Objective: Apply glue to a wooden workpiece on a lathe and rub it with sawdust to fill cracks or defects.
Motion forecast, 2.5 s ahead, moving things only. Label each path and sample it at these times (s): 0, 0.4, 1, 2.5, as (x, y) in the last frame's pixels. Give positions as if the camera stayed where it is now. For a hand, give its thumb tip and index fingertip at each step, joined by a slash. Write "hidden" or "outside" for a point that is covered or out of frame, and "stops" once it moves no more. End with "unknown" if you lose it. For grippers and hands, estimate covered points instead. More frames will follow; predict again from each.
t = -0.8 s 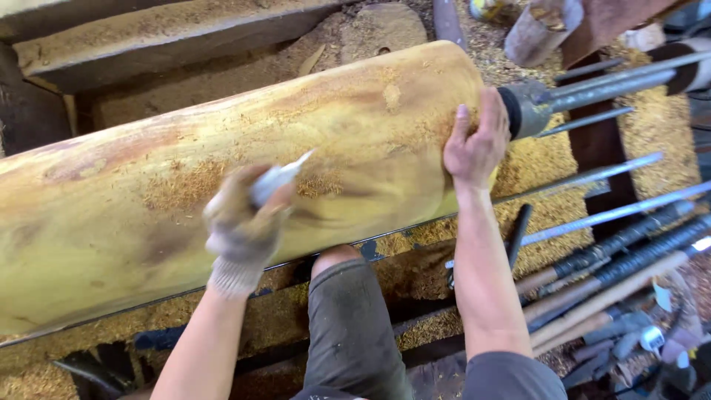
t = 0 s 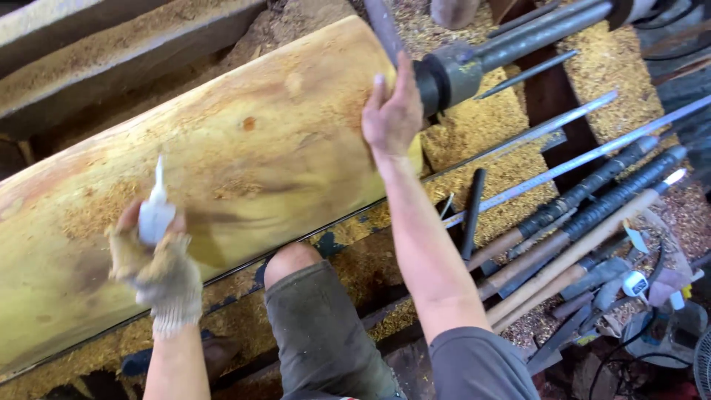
small white glue bottle: (156, 213) (97, 333) (227, 229) hidden
large yellow wooden cylinder: (217, 189) (205, 180) (239, 148) (239, 148)
left hand: (179, 213)/(139, 201) (101, 334)/(74, 316) (257, 242)/(217, 224) unknown
right hand: (384, 74)/(403, 50) (404, 179)/(416, 160) (385, 283)/(396, 251) (394, 248)/(391, 246)

